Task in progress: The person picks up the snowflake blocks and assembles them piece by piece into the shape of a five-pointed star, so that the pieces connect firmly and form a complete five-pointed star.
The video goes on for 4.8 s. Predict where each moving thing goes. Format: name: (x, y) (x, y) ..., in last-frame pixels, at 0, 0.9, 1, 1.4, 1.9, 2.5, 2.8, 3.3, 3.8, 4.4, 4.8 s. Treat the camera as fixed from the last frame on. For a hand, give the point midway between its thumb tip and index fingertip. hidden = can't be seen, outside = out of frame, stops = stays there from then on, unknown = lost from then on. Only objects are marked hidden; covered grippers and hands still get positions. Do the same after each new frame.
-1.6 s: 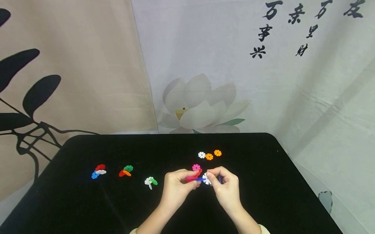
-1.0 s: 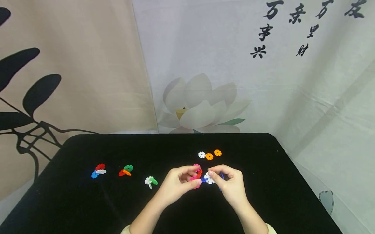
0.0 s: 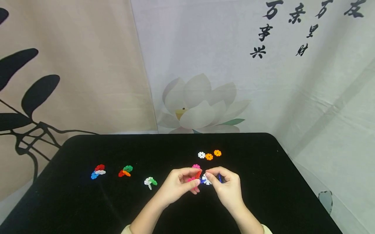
orange snowflake block: (217, 153) (217, 153) (217, 153) (217, 153) (217, 153) (218, 151) (217, 154) (208, 167) (205, 169) (204, 171) (202, 164)
left hand: (197, 177) (197, 176) (196, 174) (192, 170) (192, 170) (192, 170) (192, 170) (194, 172) stops
right hand: (203, 173) (204, 170) (204, 169) (214, 153) (215, 149) (216, 151) (214, 153) (206, 164) (202, 167) (202, 169) (202, 163)

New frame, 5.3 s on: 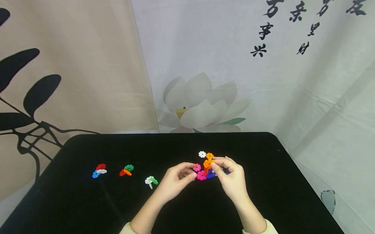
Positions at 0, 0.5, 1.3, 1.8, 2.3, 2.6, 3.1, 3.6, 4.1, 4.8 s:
pink, red, blue and white snowflake block chain: (210, 174) (217, 173) (216, 176) (209, 185) (206, 188) (206, 191) (206, 193) (207, 198) (209, 197) (205, 194)
orange snowflake block: (209, 164) (215, 161) (213, 166) (204, 173) (201, 176) (200, 178) (200, 180) (200, 185) (202, 185) (199, 182)
white and green snowflake block cluster: (151, 181) (154, 180) (167, 163) (184, 170) (186, 168) (187, 170) (189, 173) (193, 176) (196, 176) (189, 172)
left hand: (192, 170) (156, 179) (170, 162) (183, 167) (187, 169) (189, 172) (188, 176) (191, 181) (195, 181) (190, 172)
right hand: (208, 163) (215, 159) (211, 165) (202, 171) (198, 174) (197, 176) (197, 177) stops

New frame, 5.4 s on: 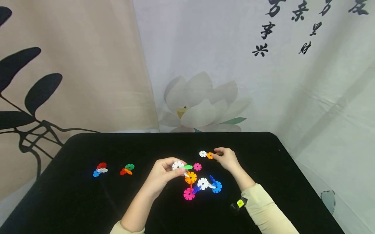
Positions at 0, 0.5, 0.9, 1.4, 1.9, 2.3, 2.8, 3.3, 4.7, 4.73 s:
pink, red, blue and white snowflake block chain: (202, 185) (201, 183) (200, 181) (201, 182) (203, 183) (206, 187) (205, 178) (217, 171) (228, 167) (228, 167)
orange snowflake block: (190, 177) (190, 176) (190, 175) (191, 176) (194, 178) (199, 180) (199, 171) (208, 172) (215, 170) (215, 170)
white and green snowflake block cluster: (182, 168) (180, 167) (181, 167) (183, 168) (185, 169) (190, 173) (188, 167) (197, 173) (206, 174) (206, 174)
orange snowflake block: (210, 155) (211, 156) (213, 151) (200, 166) (200, 167) (202, 168) (200, 160) (204, 162) (211, 160) (211, 160)
left hand: (182, 167) (181, 167) (182, 166) (183, 166) (186, 168) (190, 172) (189, 166) (195, 172) (126, 167) (127, 165)
right hand: (210, 152) (209, 155) (210, 149) (198, 164) (198, 167) (199, 167) (198, 163) (202, 161) (209, 157) (209, 157)

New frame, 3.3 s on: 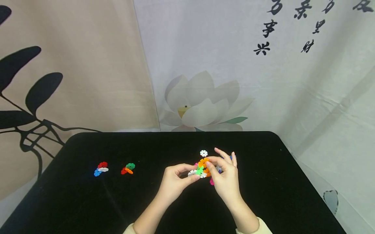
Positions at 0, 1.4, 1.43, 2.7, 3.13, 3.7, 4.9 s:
pink, red, blue and white snowflake block chain: (217, 171) (228, 167) (228, 167) (227, 157) (225, 157) (227, 156) (223, 154)
orange snowflake block: (208, 172) (215, 171) (215, 171) (206, 181) hidden hidden hidden
white and green snowflake block cluster: (197, 173) (206, 174) (206, 174) (196, 187) (197, 192) (203, 195) (205, 195)
orange snowflake block: (204, 163) (211, 161) (211, 161) (198, 172) (196, 176) (200, 179) (201, 182)
red, green and orange snowflake block cluster: (128, 169) (129, 169) (128, 168) (182, 165) (183, 166) (188, 170) (189, 174)
left hand: (195, 172) (127, 166) (127, 165) (181, 163) (185, 165) (188, 171) (189, 173)
right hand: (203, 161) (209, 157) (209, 157) (196, 167) (195, 172) (198, 175) (196, 177)

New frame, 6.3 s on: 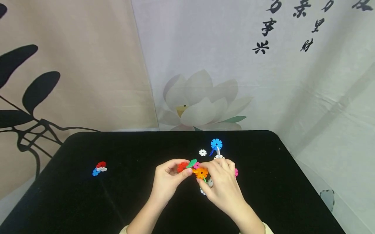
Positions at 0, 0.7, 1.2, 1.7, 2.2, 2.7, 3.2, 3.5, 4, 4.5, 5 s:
pink, red, blue and white snowflake block chain: (219, 154) (220, 157) (219, 158) (210, 161) (199, 175) (199, 180) (198, 180) (199, 177) (201, 177) (205, 183) (213, 169)
orange snowflake block: hidden hidden hidden (205, 174) (186, 182) (185, 185) (184, 184) (186, 183) (189, 181) (196, 183) (201, 178)
white and green snowflake block cluster: (207, 185) (206, 180) (200, 182) (194, 184) (174, 184) (172, 185) (172, 184) (173, 183) (176, 180) (183, 183) (189, 181)
orange snowflake block: (202, 173) (200, 174) (199, 175) (191, 171) (179, 175) (177, 175) (177, 174) (178, 173) (181, 172) (187, 174) (191, 173)
red, green and orange snowflake block cluster: (187, 166) (189, 169) (190, 169) (180, 163) (177, 165) (175, 164) (175, 163) (176, 162) (179, 162) (183, 165) (186, 165)
white snowflake block: (203, 153) (203, 153) (203, 153) (203, 153) (203, 153) (202, 153) (207, 147) (208, 149) (195, 164) stops
left hand: (187, 166) (189, 170) (189, 168) (179, 163) (175, 165) (172, 163) (172, 163) (173, 162) (175, 162) (180, 164) (184, 165)
right hand: (195, 174) (195, 172) (194, 172) (211, 154) (207, 147) (198, 152) (205, 146) (207, 148) (195, 165) (195, 167) (195, 164)

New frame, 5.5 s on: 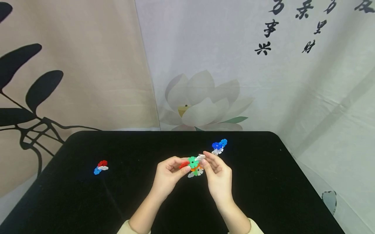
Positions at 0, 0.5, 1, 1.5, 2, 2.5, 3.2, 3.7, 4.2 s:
pink, red, blue and white snowflake block chain: (218, 149) (224, 152) (229, 152) (230, 151) (228, 150) (227, 150) (223, 151) (219, 152) (216, 153)
white and green snowflake block cluster: (196, 173) (200, 174) (204, 175) (206, 176) (206, 176) (206, 177) (205, 180) (203, 183) (204, 185)
orange snowflake block: (196, 169) (199, 169) (206, 165) (207, 165) (207, 165) (206, 166) (203, 170) (200, 173) (200, 175)
red, green and orange snowflake block cluster: (189, 164) (192, 165) (198, 159) (201, 159) (200, 160) (199, 161) (195, 166) (191, 170) (190, 174)
white snowflake block: (200, 157) (203, 159) (210, 154) (213, 154) (211, 154) (210, 155) (205, 157) (201, 161) (199, 163)
red, white and blue snowflake block cluster: (101, 168) (101, 168) (101, 168) (101, 168) (102, 166) (104, 165) (140, 146) (162, 150) (183, 152)
left hand: (187, 165) (189, 166) (159, 149) (107, 149) (96, 164) (100, 165) (136, 146) (160, 149) (181, 151)
right hand: (198, 157) (199, 159) (207, 155) (209, 154) (209, 154) (207, 155) (203, 157) (199, 160) (196, 162)

